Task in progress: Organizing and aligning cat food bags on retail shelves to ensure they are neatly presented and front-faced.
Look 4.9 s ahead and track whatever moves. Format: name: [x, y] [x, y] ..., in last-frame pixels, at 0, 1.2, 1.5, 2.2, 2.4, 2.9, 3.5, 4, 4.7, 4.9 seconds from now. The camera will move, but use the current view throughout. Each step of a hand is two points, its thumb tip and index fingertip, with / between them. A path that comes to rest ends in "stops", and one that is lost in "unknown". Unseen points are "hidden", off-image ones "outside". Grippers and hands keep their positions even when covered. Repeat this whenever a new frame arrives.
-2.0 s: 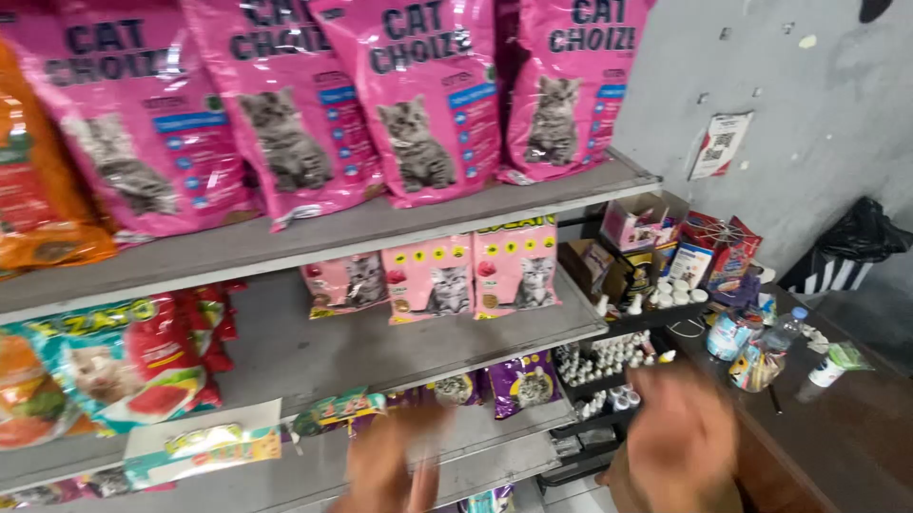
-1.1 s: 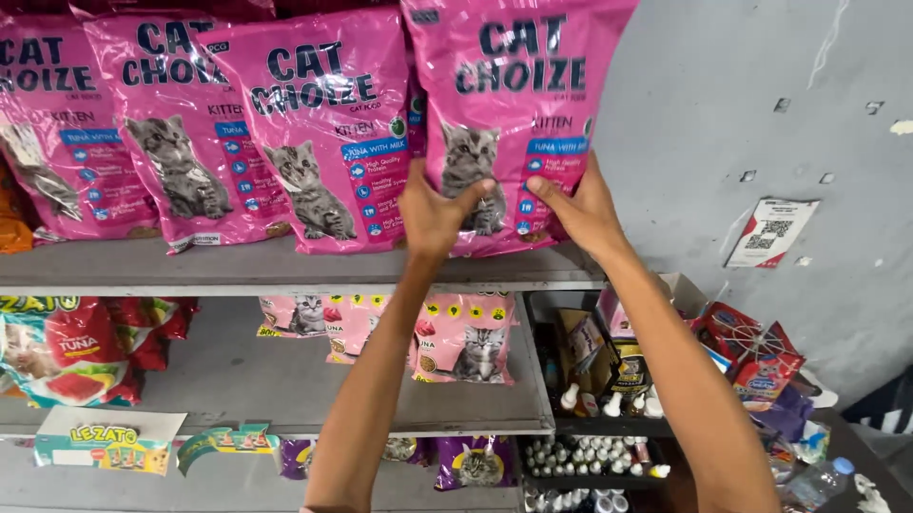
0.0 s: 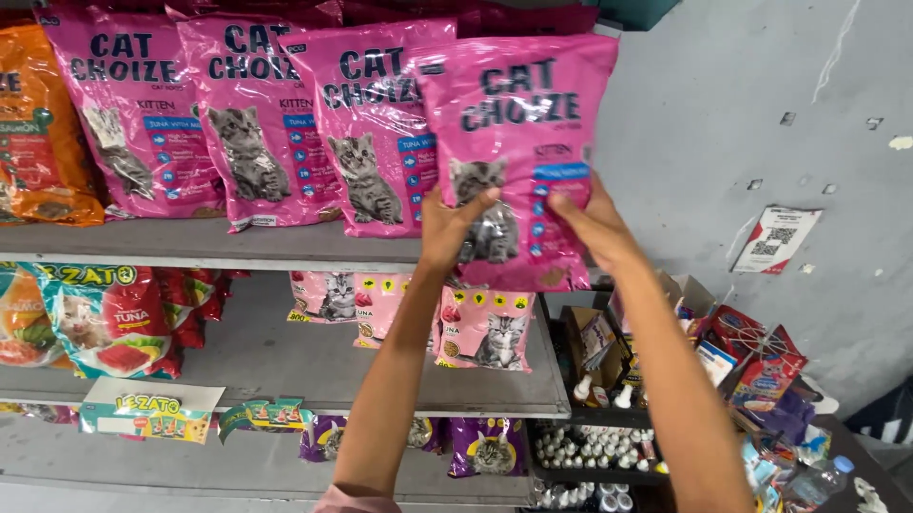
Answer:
pink Cat Choize kitten food bag: [516, 157] [541, 131] [498, 123] [493, 135] [518, 141] [550, 116] stops
left hand: [510, 200]/[487, 177] [523, 127]/[481, 112] [457, 109]/[446, 134] [428, 121]/[435, 160] [442, 126]/[461, 170] [533, 195]/[467, 132] [513, 153]/[486, 113] [581, 214]/[574, 155] [558, 220]/[510, 132] [544, 224]/[511, 142]
right hand: [540, 204]/[558, 169] [551, 169]/[585, 144] [559, 231]/[567, 230] [544, 181]/[576, 143] [537, 141]/[554, 147] [591, 106]/[599, 134] [598, 104]/[596, 131] [598, 94]/[601, 93] [516, 179]/[554, 95] [518, 194]/[552, 105]

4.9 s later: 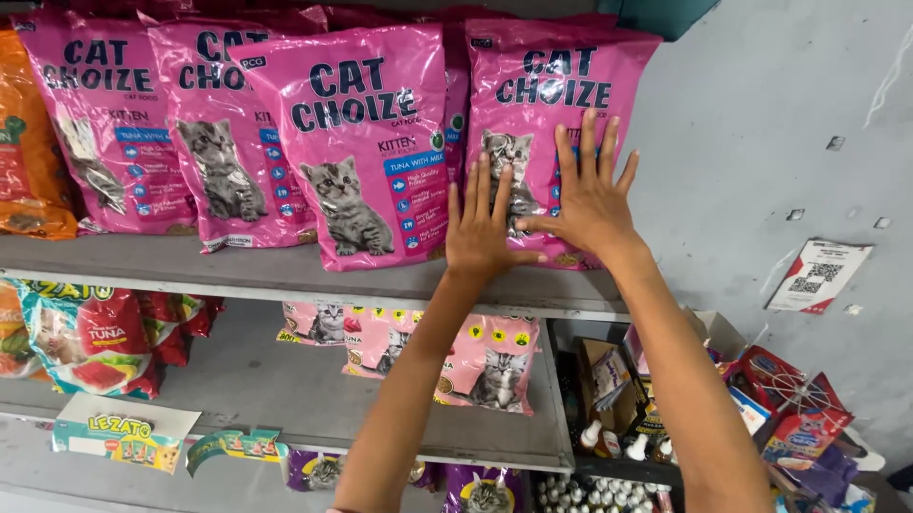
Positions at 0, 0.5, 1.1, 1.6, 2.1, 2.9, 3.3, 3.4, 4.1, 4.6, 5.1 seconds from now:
pink Cat Choize kitten food bag: [549, 140] [541, 141] [522, 137] [480, 137] stops
pink Cat Choize kitten food bag: [364, 148] [374, 144] [342, 141] [313, 137] [275, 117] [294, 138] [279, 140] [277, 136] [258, 141] [260, 128] [280, 125]
pink Cat Choize kitten food bag: [228, 134] [228, 134] [228, 134] [228, 134] [228, 134] [228, 134] [228, 134] [228, 134] [228, 134] [228, 134] [246, 127]
left hand: [546, 260]/[509, 166] [446, 238]/[410, 137] [363, 204]/[276, 160] [350, 179]/[304, 169] [287, 134]/[283, 146] [293, 142]/[312, 149] [322, 266]/[290, 178] [325, 269]/[299, 184] [316, 232]/[316, 182] [308, 257]/[305, 204] [291, 258]/[286, 258]
right hand: [515, 225]/[556, 126] [490, 225]/[529, 129] [478, 188]/[524, 140] [397, 177]/[419, 176] [363, 185]/[394, 161] [363, 251]/[417, 194] [358, 262]/[409, 204] [353, 265]/[402, 205] [289, 44]/[319, 13] outside outside/[390, 17]

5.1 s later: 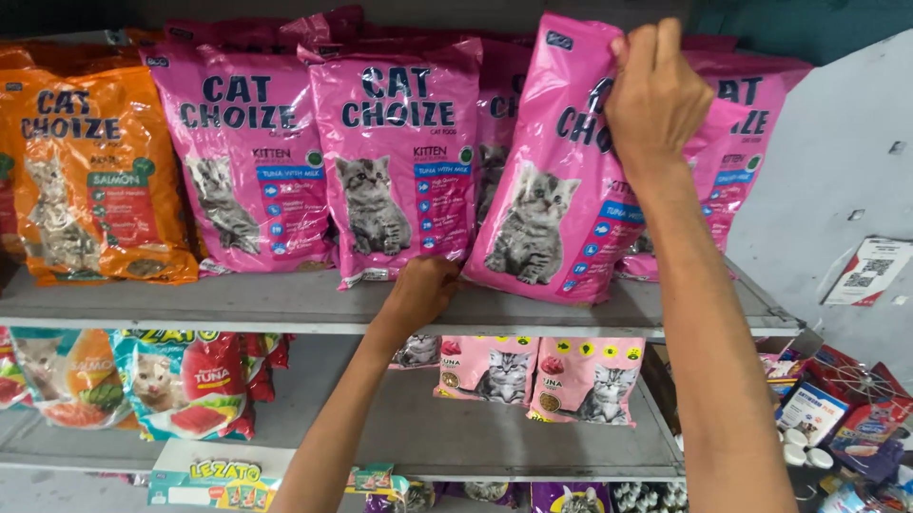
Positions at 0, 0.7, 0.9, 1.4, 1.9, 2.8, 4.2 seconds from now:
pink Cat Choize kitten food bag: [578, 171] [573, 173] [571, 169] [559, 156] [547, 160] [544, 159] [540, 169]
left hand: [449, 287]/[447, 288] [553, 270]/[505, 214] [550, 271]/[500, 212] [546, 236]/[503, 197] [523, 234]/[478, 201] [540, 241]/[520, 191] [331, 234]/[299, 186]
right hand: [615, 34]/[638, 58] [588, 260]/[647, 226] [554, 296]/[604, 241] [569, 255]/[599, 236] [553, 276]/[598, 217] [530, 270]/[569, 171] [494, 278]/[535, 204]

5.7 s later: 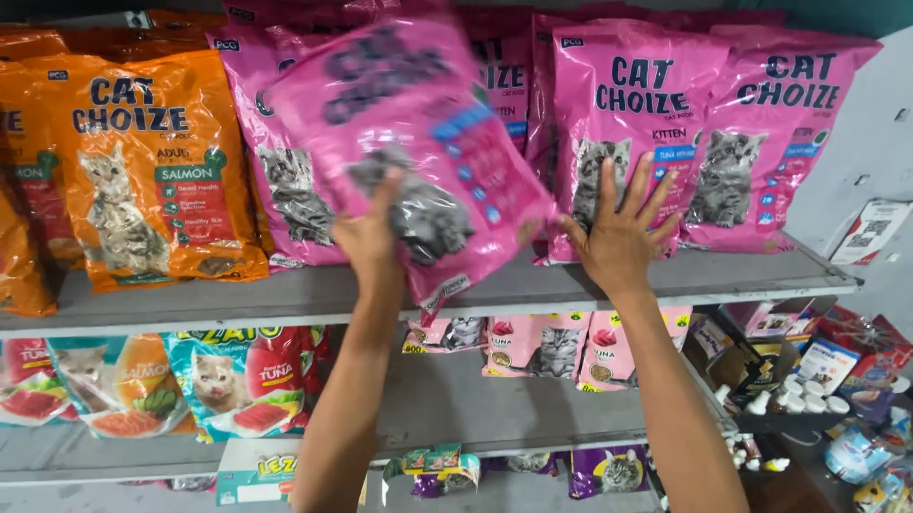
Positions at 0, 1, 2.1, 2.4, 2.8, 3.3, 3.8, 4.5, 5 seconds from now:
pink Cat Choize kitten food bag: [407, 160] [389, 288] [489, 360] [492, 373] [484, 387] [486, 386] [484, 409] [476, 436] [489, 397]
left hand: [402, 183]/[386, 190] [385, 339]/[357, 320] [467, 374]/[443, 370] [464, 345]/[430, 318] [469, 333]/[432, 331] [428, 287]/[425, 316] [461, 359]/[434, 366] [478, 372]/[451, 383] [482, 427]/[460, 397]
right hand: [558, 216]/[609, 159] [561, 317]/[585, 330] [513, 321]/[532, 321] [526, 321]/[545, 324] [519, 319]/[536, 317] [538, 317]/[549, 318] [521, 339]/[545, 342] [481, 324]/[526, 339] [492, 274]/[537, 314]

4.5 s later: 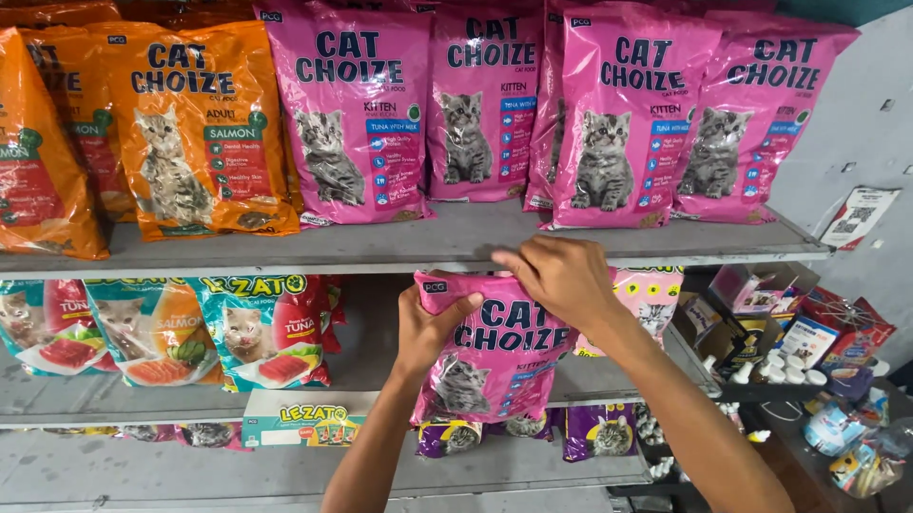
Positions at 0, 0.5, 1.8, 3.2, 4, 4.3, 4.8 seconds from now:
pink Cat Choize kitten food bag: [492, 345] [502, 324] [475, 287] [557, 336] [517, 90] [494, 104] [482, 107]
left hand: [494, 297]/[471, 304] [492, 357]/[472, 335] [451, 324]/[450, 324] [517, 423]/[470, 379] [479, 172]/[423, 117] [466, 177]/[417, 131] [491, 199]/[459, 115]
right hand: [498, 255]/[535, 271] [508, 214]/[545, 249] [576, 327]/[566, 344] [622, 340]/[600, 341] [578, 94]/[573, 116] [557, 114]/[559, 129] [546, 147]/[544, 110]

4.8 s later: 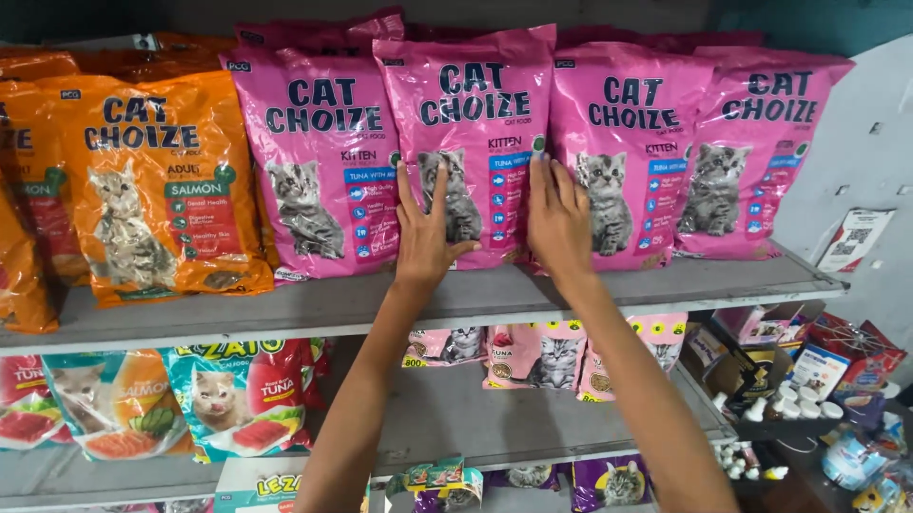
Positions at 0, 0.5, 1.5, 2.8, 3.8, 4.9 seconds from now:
left hand: [481, 248]/[443, 162] [505, 265]/[523, 177] [562, 51]/[579, 58] [646, 53]/[618, 57] [745, 87]/[754, 61] [702, 65]/[722, 42]
right hand: [538, 192]/[534, 155] [573, 271]/[610, 180] [585, 255]/[616, 195] [653, 246]/[668, 209] [759, 260]/[797, 201] [756, 244]/[766, 231]

